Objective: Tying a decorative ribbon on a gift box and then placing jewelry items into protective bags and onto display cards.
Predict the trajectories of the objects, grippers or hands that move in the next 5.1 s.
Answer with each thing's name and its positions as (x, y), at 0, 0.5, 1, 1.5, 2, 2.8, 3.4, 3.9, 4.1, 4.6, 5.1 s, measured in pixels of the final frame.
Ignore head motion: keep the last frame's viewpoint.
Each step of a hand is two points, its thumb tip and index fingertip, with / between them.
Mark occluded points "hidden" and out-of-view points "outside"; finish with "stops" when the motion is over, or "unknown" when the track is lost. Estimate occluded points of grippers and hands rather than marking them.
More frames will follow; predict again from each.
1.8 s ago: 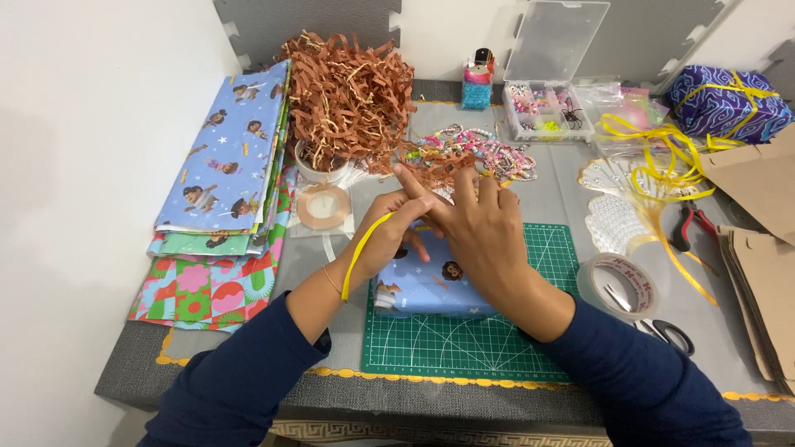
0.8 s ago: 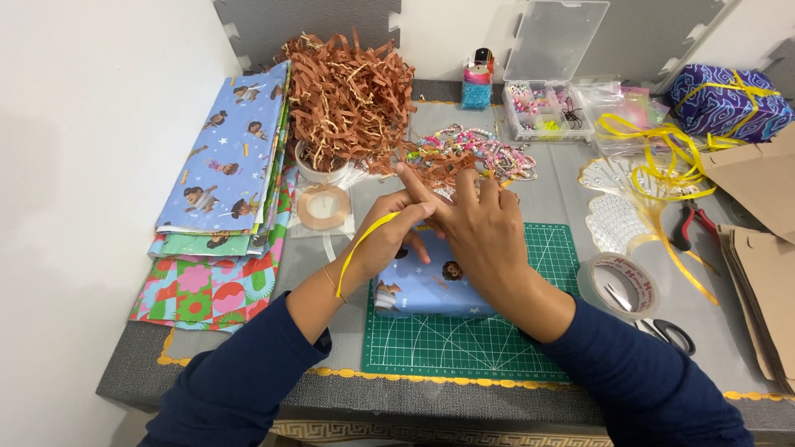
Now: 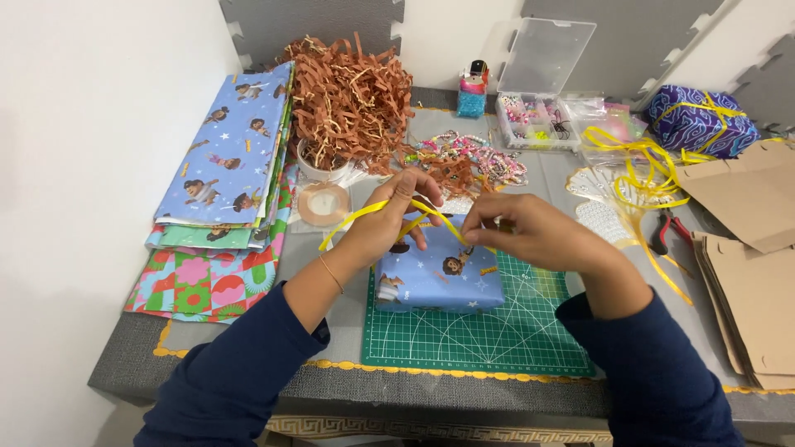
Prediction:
yellow ribbon length: (422, 209) (434, 219) (436, 216) (435, 239) (437, 242) (436, 256) (434, 244) (434, 232) (430, 242) (441, 242) (444, 254)
left hand: (409, 172)/(441, 193) (422, 181)/(447, 204) (430, 203)/(408, 216) (395, 263)/(400, 261) (404, 273)/(408, 268) (373, 366)/(396, 289) (425, 271)/(412, 254) (427, 250)/(419, 250) (420, 255)/(412, 260) (442, 264)/(441, 266) (434, 280)/(445, 281)
right hand: (466, 238)/(466, 243) (456, 229)/(452, 212) (476, 199)/(473, 188) (479, 190)/(486, 189) (454, 232)/(439, 227) (445, 237)/(440, 237) (447, 239)/(440, 238) (439, 226)/(445, 226) (441, 218)/(447, 218) (449, 215)/(453, 214) (447, 221)/(447, 221)

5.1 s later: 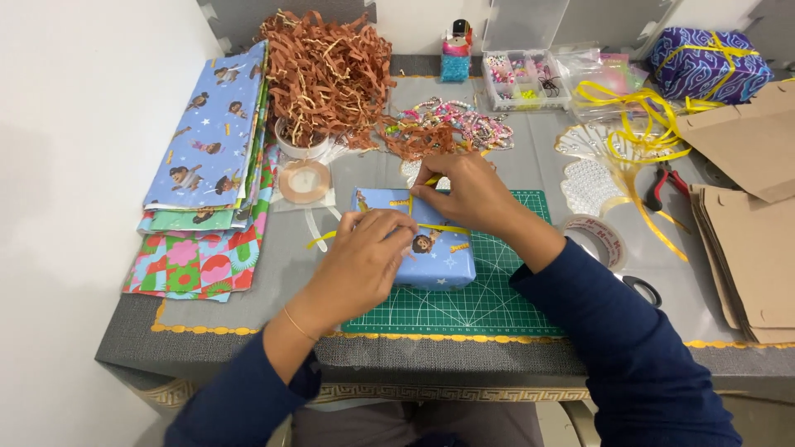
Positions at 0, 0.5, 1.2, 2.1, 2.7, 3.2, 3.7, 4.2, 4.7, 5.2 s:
left hand: (402, 248)/(415, 249) (411, 235)/(411, 237) (408, 233)/(411, 233) (407, 228)/(411, 230) (403, 229)/(417, 215) (407, 238)/(423, 222) (405, 229)/(401, 226) stops
right hand: (417, 190)/(418, 189) (418, 191)/(418, 192) (446, 206)/(448, 207) (425, 244)/(422, 244) (415, 237)/(405, 232) (409, 240)/(412, 226) (409, 237)/(408, 229) (415, 234)/(404, 236) (415, 236)/(410, 227) (417, 219)/(409, 220)

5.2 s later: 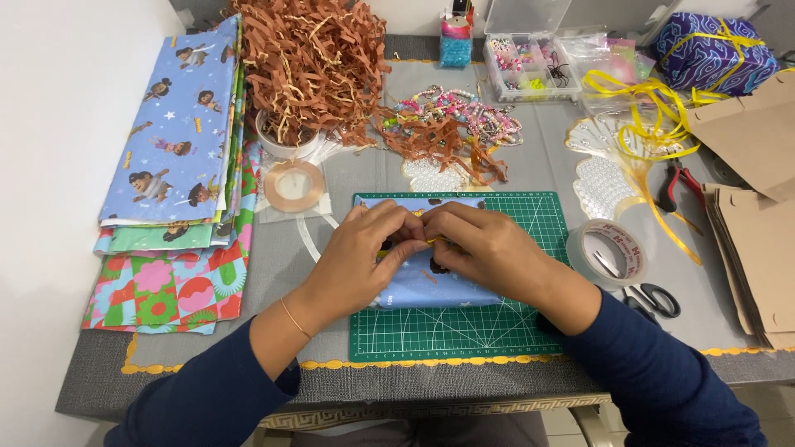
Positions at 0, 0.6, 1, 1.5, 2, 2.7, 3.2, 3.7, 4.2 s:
left hand: (425, 244)/(420, 243) (422, 244)/(420, 245) (412, 254)/(404, 257) (404, 249)/(393, 253) (404, 246)/(398, 245) (394, 256)/(376, 259) (381, 248)/(366, 254) (395, 265)/(370, 268) (397, 254)/(384, 261)
right hand: (434, 235)/(426, 238) (432, 249)/(430, 241) (433, 230)/(427, 220) (445, 211)/(436, 212) (455, 220)/(451, 221) (459, 225)/(457, 232) (465, 223)/(466, 237) stops

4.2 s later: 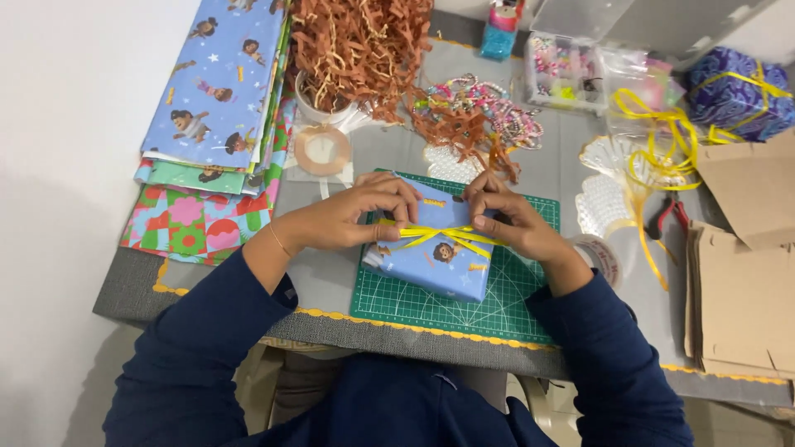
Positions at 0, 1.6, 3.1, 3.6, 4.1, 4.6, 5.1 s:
light blue cartoon-wrapped gift box: (431, 240) (431, 241) (787, 86) (778, 71) (760, 74) stops
yellow ribbon length: (437, 232) (458, 251) outside outside outside stops
left hand: (410, 235)/(396, 238) (424, 285)/(356, 206) unknown
right hand: (473, 219)/(473, 230) (497, 273)/(514, 256) outside outside outside (478, 363)/(496, 367) outside

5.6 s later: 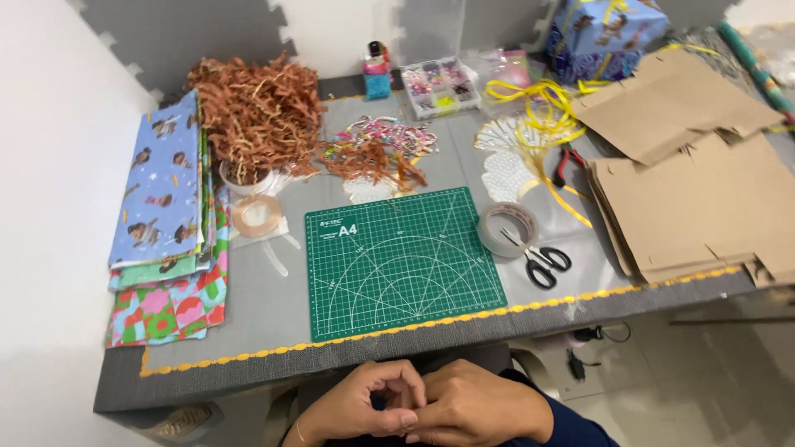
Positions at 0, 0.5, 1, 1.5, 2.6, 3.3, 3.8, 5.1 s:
small clump of brown shredded paper: (370, 164) (370, 164) (370, 164) (370, 164) (370, 164) (370, 164) (370, 164) (340, 158)
left hand: (421, 417)/(422, 407) (405, 364)/(400, 361) (396, 343)/(406, 329) (387, 244)/(385, 238) (379, 244)/(375, 264) (378, 251)/(376, 267) (380, 254)/(369, 267) (321, 191)/(294, 162)
right hand: (408, 439)/(406, 429) (396, 389)/(399, 384) (386, 362)/(391, 357) (396, 235)/(390, 240) (379, 226)/(365, 234) (378, 231)/(369, 239) (381, 231)/(361, 241) (350, 167)/(344, 154)

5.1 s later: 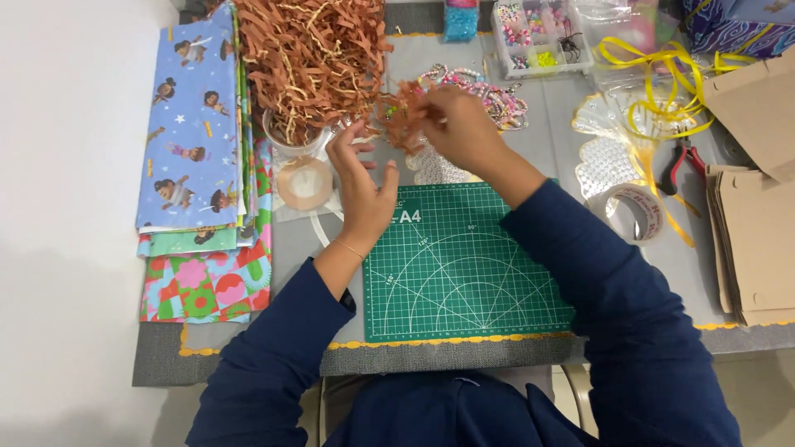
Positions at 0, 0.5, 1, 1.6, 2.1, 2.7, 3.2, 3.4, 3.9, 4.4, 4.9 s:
small clump of brown shredded paper: (405, 117) (342, 73) hidden hidden hidden hidden hidden hidden hidden hidden hidden
bunch of pink and white beaded bracelets: (502, 107) (502, 107) (502, 107) (496, 113) (455, 119) (445, 117) (434, 117) (427, 114) (416, 120) (420, 124) (427, 124)
small beaded jewelry piece: hidden hidden hidden hidden hidden hidden hidden (466, 108) (517, 56) (507, 80) (481, 100)
left hand: (388, 165)/(363, 127) (378, 166)/(346, 127) (378, 166)/(369, 131) (416, 157)/(424, 136) (456, 139)/(452, 114) (433, 117)/(434, 93) (447, 133)/(434, 97) (432, 127)/(431, 100) (419, 111)/(426, 104) (426, 124)/(433, 125) (432, 130)/(424, 110)
right hand: (419, 132)/(414, 114) (352, 61)/(340, 77) outside/(428, 7) (486, 99)/(481, 83) (475, 100)/(463, 91) (453, 150)/(456, 132) (456, 144)/(456, 136) (471, 117)/(471, 109) (520, 56)/(519, 54) (505, 90)/(507, 82) (474, 102)/(471, 94)

